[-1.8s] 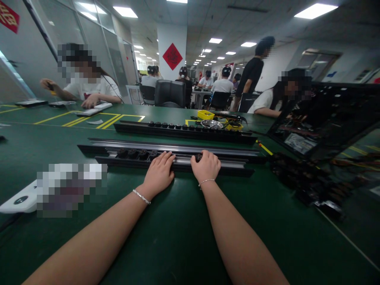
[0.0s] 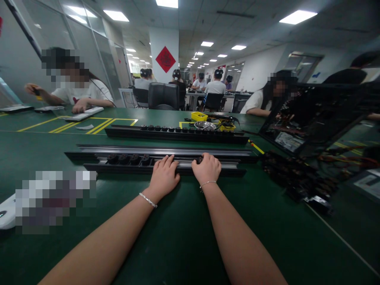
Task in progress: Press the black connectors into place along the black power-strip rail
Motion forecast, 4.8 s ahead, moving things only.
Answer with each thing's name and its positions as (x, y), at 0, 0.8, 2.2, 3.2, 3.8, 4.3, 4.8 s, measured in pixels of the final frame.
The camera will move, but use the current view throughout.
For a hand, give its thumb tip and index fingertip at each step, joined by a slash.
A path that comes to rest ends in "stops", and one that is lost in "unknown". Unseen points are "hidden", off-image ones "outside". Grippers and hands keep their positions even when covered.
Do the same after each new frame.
black socket connector: (199, 160) (206, 160) (213, 160) (216, 161) (219, 161) (222, 160) (224, 161)
right hand: (197, 161)/(202, 157) (202, 161)/(208, 156) (209, 162)/(215, 157) (212, 162)/(218, 156) (215, 162)/(220, 156) (217, 162)/(223, 157) (220, 162)/(224, 158)

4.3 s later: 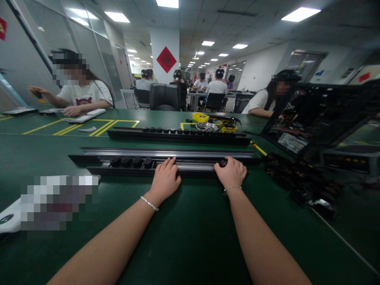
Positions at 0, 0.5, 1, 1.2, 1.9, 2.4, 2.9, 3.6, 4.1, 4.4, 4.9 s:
black socket connector: (224, 162) (226, 163) (228, 163) (228, 163) (231, 163) (232, 163) (233, 163) (238, 163) (242, 164) stops
right hand: (219, 165)/(225, 159) (221, 165)/(226, 160) (223, 164)/(228, 159) (224, 165)/(229, 159) (226, 165)/(230, 161) (226, 165)/(234, 160) (229, 165)/(234, 159) (233, 165)/(239, 160) (235, 164)/(240, 160) (237, 165)/(241, 160) (237, 165)/(245, 160)

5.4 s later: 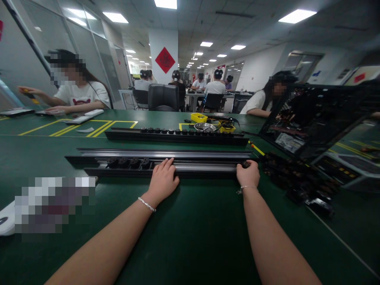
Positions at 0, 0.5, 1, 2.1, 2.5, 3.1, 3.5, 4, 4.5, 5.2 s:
left hand: (176, 176)/(176, 171) (176, 176)/(176, 172) (176, 176)/(176, 172) (176, 176)/(177, 167) (176, 169)/(173, 159) (161, 164)/(156, 157) (162, 164)/(158, 158) (162, 164)/(159, 158) (160, 164)/(154, 153) (160, 164)/(154, 154)
right hand: (239, 165)/(246, 162) (240, 165)/(245, 162) (244, 166)/(249, 164) (260, 174)/(266, 167) (222, 163)/(222, 157) (220, 165)/(218, 160) stops

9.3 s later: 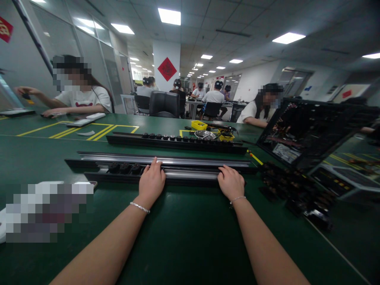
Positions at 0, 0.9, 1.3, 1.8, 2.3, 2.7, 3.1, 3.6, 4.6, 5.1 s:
left hand: (162, 171)/(162, 163) (163, 170)/(163, 162) (164, 171)/(164, 162) (164, 171)/(165, 162) (165, 171)/(154, 160) (166, 173)/(155, 164) (166, 172)/(156, 164) (166, 172)/(156, 164) (169, 173)/(161, 164) (170, 173)/(163, 164)

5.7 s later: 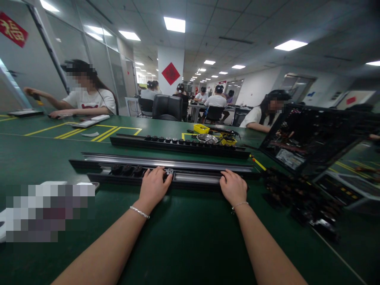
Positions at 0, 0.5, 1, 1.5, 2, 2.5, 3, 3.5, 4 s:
black socket connector: (170, 172) (174, 173) (184, 174) (187, 174) (187, 174) (187, 174) (189, 174) (192, 175) (196, 176)
left hand: (170, 175)/(167, 174) (172, 177)/(171, 176) (179, 184)/(180, 174) (179, 187)/(182, 175) (179, 188)/(182, 174) stops
right hand: (224, 177)/(221, 172) (224, 177)/(221, 173) (220, 176)/(217, 170) (186, 190)/(181, 179) (189, 191)/(182, 179) (190, 191)/(183, 180) (192, 190)/(185, 179) (195, 187)/(188, 181) (197, 187)/(191, 181)

